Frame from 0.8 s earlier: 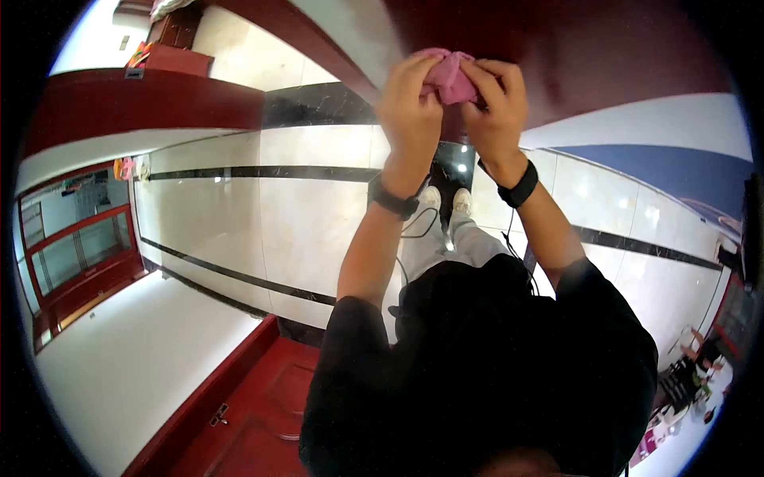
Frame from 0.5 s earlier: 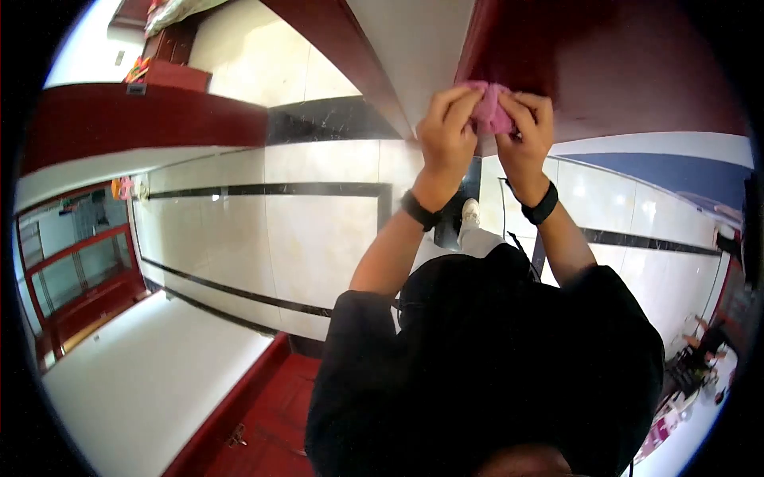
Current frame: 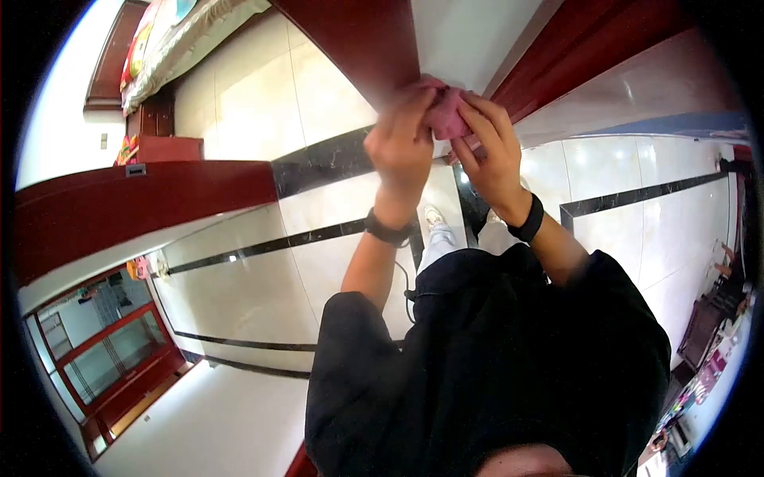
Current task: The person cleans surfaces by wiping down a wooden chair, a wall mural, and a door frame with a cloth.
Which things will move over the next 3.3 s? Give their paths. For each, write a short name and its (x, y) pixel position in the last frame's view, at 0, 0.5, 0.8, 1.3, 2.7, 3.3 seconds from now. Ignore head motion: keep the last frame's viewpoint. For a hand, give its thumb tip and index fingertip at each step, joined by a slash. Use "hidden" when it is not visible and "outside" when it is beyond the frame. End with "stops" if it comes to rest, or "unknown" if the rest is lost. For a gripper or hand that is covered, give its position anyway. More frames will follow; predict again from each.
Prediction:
pink cloth: (446, 112) (435, 122) (439, 93) (433, 118) (252, 54) outside
left hand: (416, 117)/(428, 90) (419, 123)/(420, 110) (413, 97)/(415, 76) (415, 122)/(417, 108) (240, 57)/(238, 42) outside
right hand: (454, 134)/(456, 103) (442, 124)/(434, 100) (443, 98)/(434, 65) (448, 123)/(433, 98) (269, 64)/(261, 43) outside

